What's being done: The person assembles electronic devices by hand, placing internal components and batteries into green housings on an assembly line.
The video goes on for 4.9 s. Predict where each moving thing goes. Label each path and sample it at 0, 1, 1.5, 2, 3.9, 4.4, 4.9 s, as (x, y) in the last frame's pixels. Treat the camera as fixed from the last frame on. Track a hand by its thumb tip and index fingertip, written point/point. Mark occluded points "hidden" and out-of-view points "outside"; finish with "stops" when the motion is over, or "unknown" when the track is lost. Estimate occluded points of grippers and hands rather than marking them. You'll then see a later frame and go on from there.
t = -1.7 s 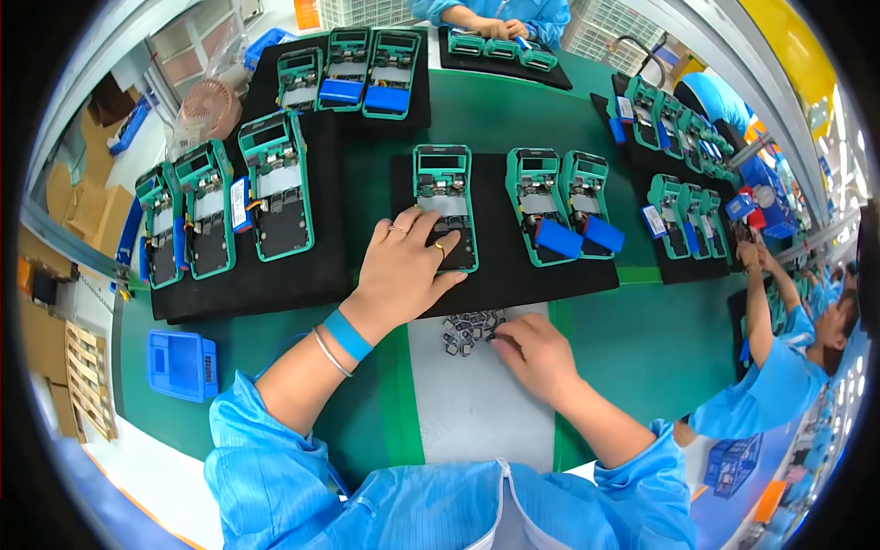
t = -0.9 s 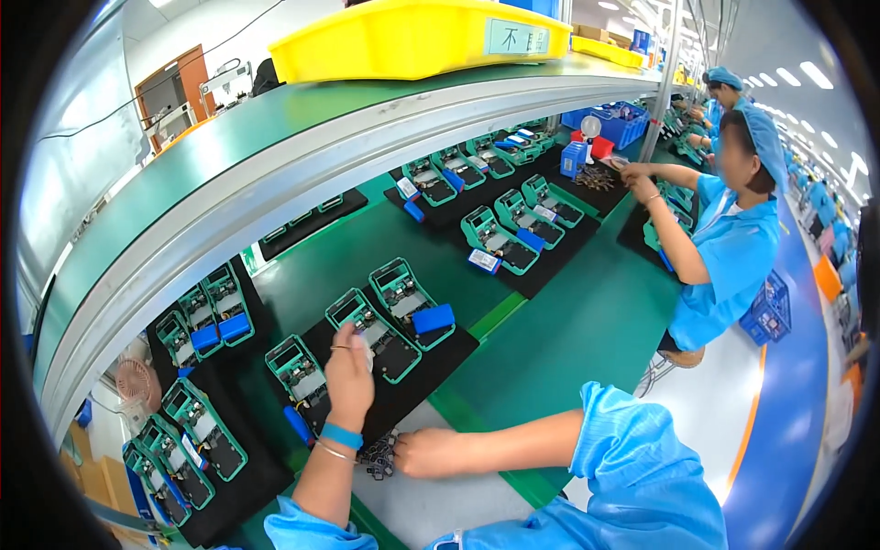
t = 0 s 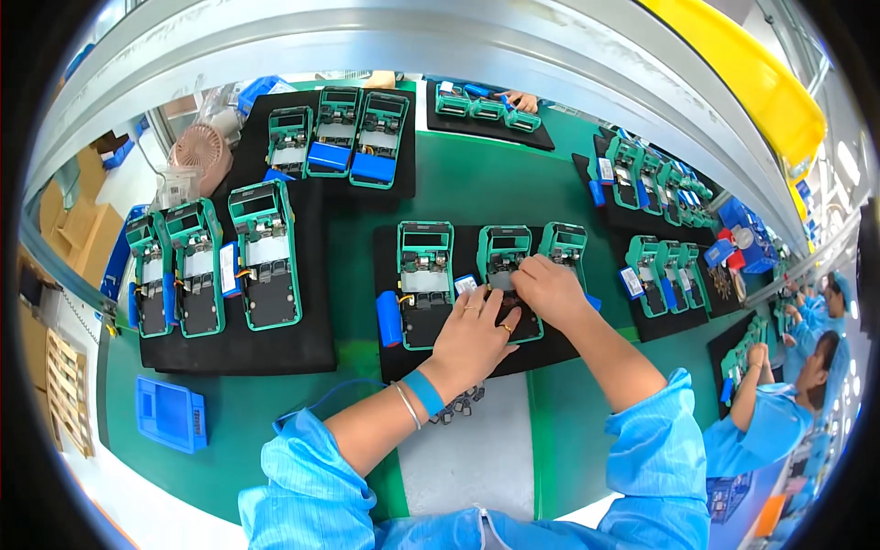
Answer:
black foam tray: (470, 296) (470, 296) (470, 296) (470, 296) (470, 296) (470, 296) (487, 306)
blue battery pack: (465, 286) (465, 286) (465, 286) (465, 286) (465, 286) (465, 286) (484, 315)
blue battery pack: (593, 301) (593, 301) (586, 304) hidden (524, 284) (524, 284) (536, 297)
left hand: (511, 346)/(518, 310) (495, 343)/(504, 306) (564, 325)/(576, 291) (563, 269)/(558, 253) (557, 333)/(560, 300) (380, 367)/(355, 322) (381, 340)/(372, 325)
right hand: (524, 290)/(525, 286) (498, 381)/(502, 376) (494, 398)/(492, 388) (488, 422)/(490, 417) (571, 270)/(569, 261) (589, 340)/(587, 332) (597, 349)/(594, 339)

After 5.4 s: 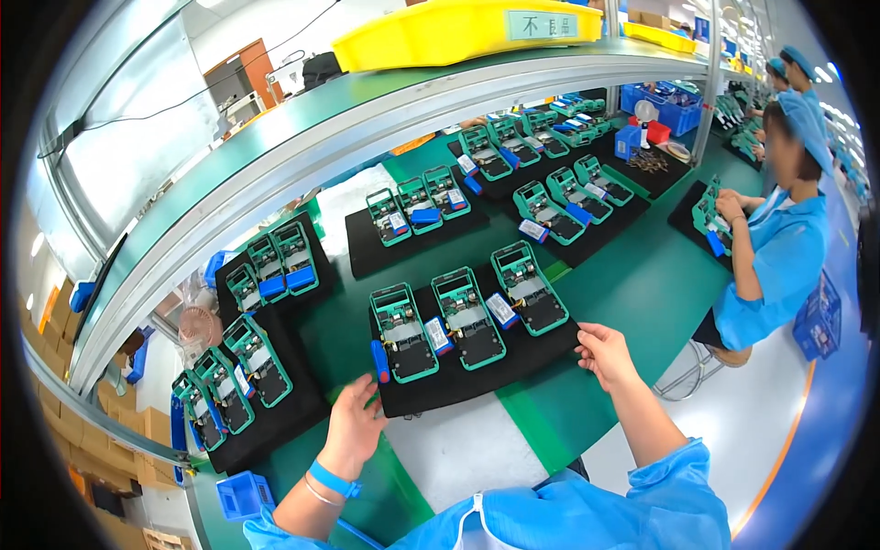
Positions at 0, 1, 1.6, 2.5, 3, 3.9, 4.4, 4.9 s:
black foam tray: (470, 334) (630, 295) (622, 293) stops
black foam tray: (415, 224) (415, 224) (417, 236) (428, 322) stops
blue battery pack: (439, 335) (632, 297) (634, 299) (634, 299) (634, 299) (634, 299) hidden hidden
blue battery pack: (500, 311) (659, 266) (659, 268) (659, 268) (659, 268) hidden hidden hidden
blue battery pack: (397, 223) (397, 223) (397, 225) (406, 324) (405, 329) (359, 346) (351, 354) (351, 354)
blue battery pack: (425, 216) (425, 216) (425, 220) (449, 313) (456, 317) stops
blue battery pack: (455, 199) (455, 199) (463, 212) (496, 281) (485, 284) stops
green device housing: (388, 217) (388, 217) (391, 229) (392, 314) stops
left hand: (366, 384)/(372, 376) (601, 359)/(589, 350) (356, 282)/(348, 277) (388, 421)/(378, 402) (438, 338)/(418, 311) (430, 358)/(417, 336) (433, 354)/(421, 335) (437, 354)/(424, 336)
right hand: (580, 334)/(577, 326) (611, 373)/(633, 337) (477, 227)/(493, 211) (532, 330)/(535, 306) (451, 393)/(448, 387) (465, 399)/(462, 396) (423, 318)/(420, 316) (425, 304)/(424, 304)

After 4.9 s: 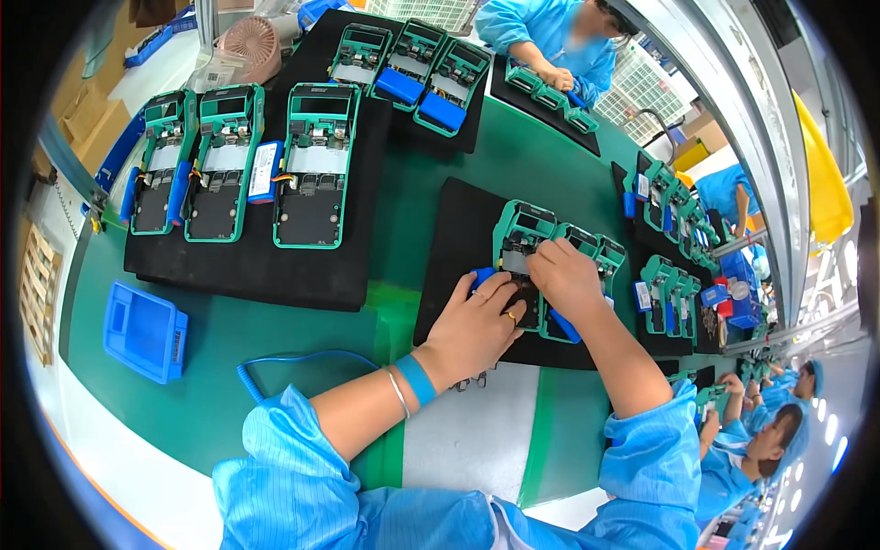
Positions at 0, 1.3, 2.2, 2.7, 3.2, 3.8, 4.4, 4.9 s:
green device housing: (521, 258) (506, 254) stops
left hand: (515, 332)/(521, 306) (514, 329)/(527, 295) (525, 286)/(540, 258) (535, 338)/(552, 295) (540, 339)/(553, 296) stops
right hand: (538, 271)/(541, 273) (485, 384)/(493, 381) (474, 390)/(475, 384) (568, 301)/(573, 302) (567, 295)/(570, 290) (570, 294)/(572, 288) (579, 280)/(580, 273) (485, 389)/(491, 382)

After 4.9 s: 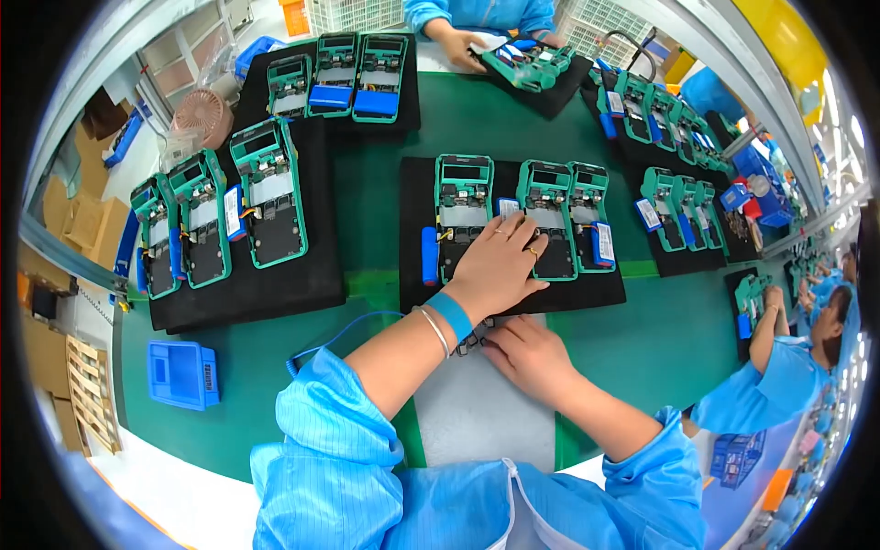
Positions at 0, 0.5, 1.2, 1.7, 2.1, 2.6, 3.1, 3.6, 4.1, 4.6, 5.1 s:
black foam tray: (506, 236) (506, 236) (506, 236) (506, 236) (506, 236) (506, 236) (506, 236) (505, 245) (543, 291) (607, 363) (682, 334)
blue battery pack: (429, 256) (429, 256) (429, 256) (429, 256) (429, 256) (429, 256) (429, 256) (429, 256) (489, 306) (573, 407) (666, 370)
blue battery pack: (509, 209) (509, 209) (509, 209) (509, 209) (509, 209) (509, 209) (509, 209) (509, 209) (557, 276) (623, 366) (695, 338)
blue battery pack: (604, 243) (604, 243) (584, 235) (574, 230) hidden hidden hidden (549, 247) (590, 296) (648, 377) (717, 352)
green device housing: (463, 216) (463, 216) (463, 216) (463, 216) (463, 216) (463, 216) (463, 216) (463, 216) (519, 270) (593, 366) (676, 335)
left hand: (542, 282)/(543, 237) (572, 276)/(585, 229) (570, 284)/(586, 244) (598, 268)/(610, 258) (583, 276)/(603, 265) (589, 275)/(608, 262) (586, 281)/(605, 258) (399, 253)/(382, 220) (431, 278)/(430, 275) (533, 394)/(525, 377) (636, 363)/(620, 337)
right hand: (493, 351)/(496, 343) (513, 353)/(515, 348) (584, 323)/(581, 314) (632, 234)/(631, 229) (597, 228)/(599, 224) (596, 233)/(596, 226) (597, 222)/(597, 210) (607, 277)/(604, 265) (637, 321)/(631, 309) (673, 398)/(672, 391) (674, 377)/(696, 361)

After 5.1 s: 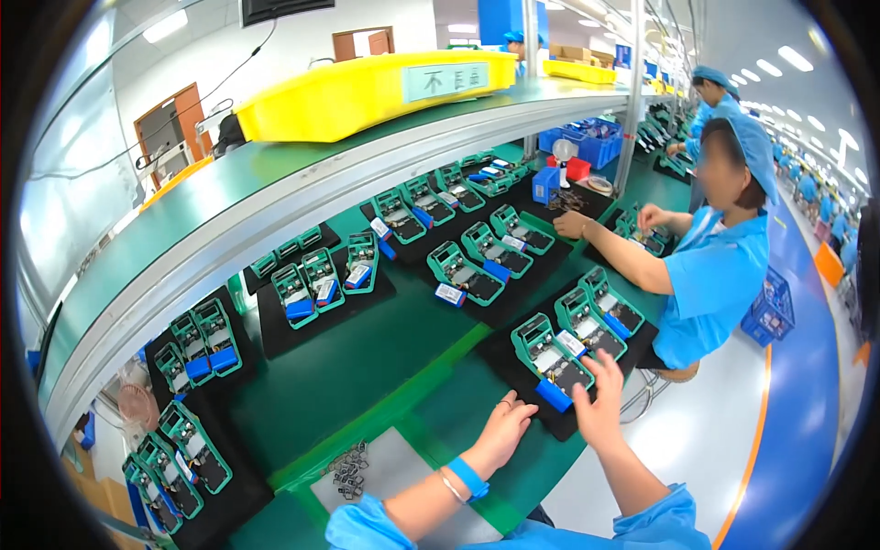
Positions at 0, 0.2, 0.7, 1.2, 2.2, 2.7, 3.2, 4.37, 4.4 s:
black foam tray: (323, 293) (323, 293) (327, 303) (334, 329) (366, 388) stops
blue battery pack: (298, 309) (298, 309) (299, 312) (310, 340) (326, 430) (339, 414) (280, 424) stops
blue battery pack: (326, 291) (326, 291) (327, 295) (340, 323) (382, 389) (382, 389) (382, 389) hidden hidden
blue battery pack: (357, 276) (357, 276) (359, 278) (374, 304) (403, 369) stops
left hand: (533, 407)/(516, 393) (459, 393)/(453, 374) (282, 352)/(267, 347) (275, 370)/(278, 378) (345, 433)/(330, 407) (368, 414)/(352, 398) (360, 428)/(338, 402) (375, 439)/(359, 413) (375, 439)/(358, 413)
right hand: (579, 387)/(588, 359) (495, 363)/(494, 333) (385, 297)/(395, 276) (384, 316)/(406, 303) (384, 481)/(373, 474) (416, 471)/(429, 470) (443, 478)/(432, 474) (356, 391)/(350, 389) (356, 391)/(350, 389)

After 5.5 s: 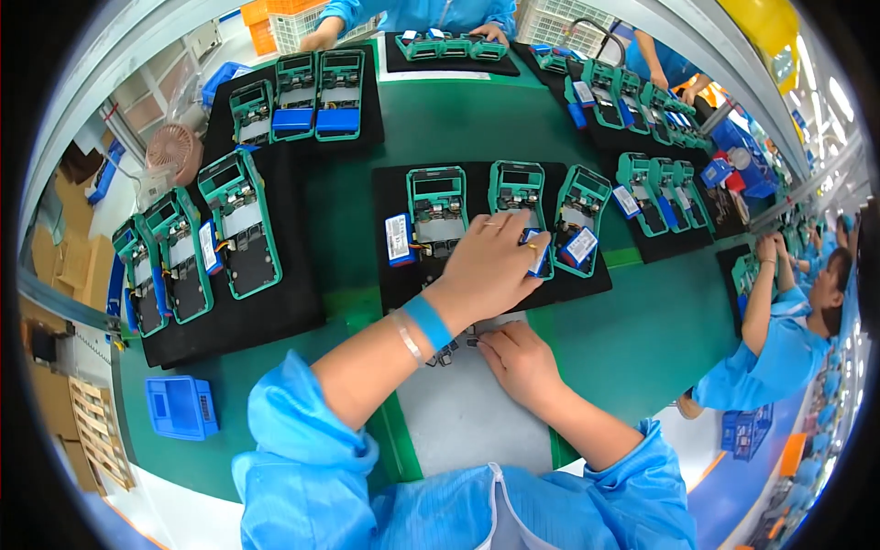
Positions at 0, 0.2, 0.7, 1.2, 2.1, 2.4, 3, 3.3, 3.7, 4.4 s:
blue battery pack: (539, 252) (541, 249) hidden hidden hidden hidden (489, 245) stops
blue battery pack: (579, 247) (579, 247) (579, 247) (579, 247) (579, 247) (583, 244) (591, 239) (567, 229) (534, 217) (550, 247)
left hand: (532, 280)/(543, 237) (536, 280)/(549, 242) (508, 281)/(508, 225) (527, 288)/(533, 247) (529, 289)/(533, 249) (519, 282)/(525, 245) (577, 275)/(604, 247) (567, 271)/(585, 247) (566, 284)/(579, 256) (594, 279)/(595, 251)
right hand: (485, 349)/(490, 343) (505, 344)/(510, 341) (511, 357)/(508, 349) (536, 228)/(539, 225) (538, 215)/(534, 208) (526, 259)/(525, 255) (472, 353)/(471, 344) (488, 357)/(486, 347) (606, 257)/(606, 249) (599, 233)/(601, 228)

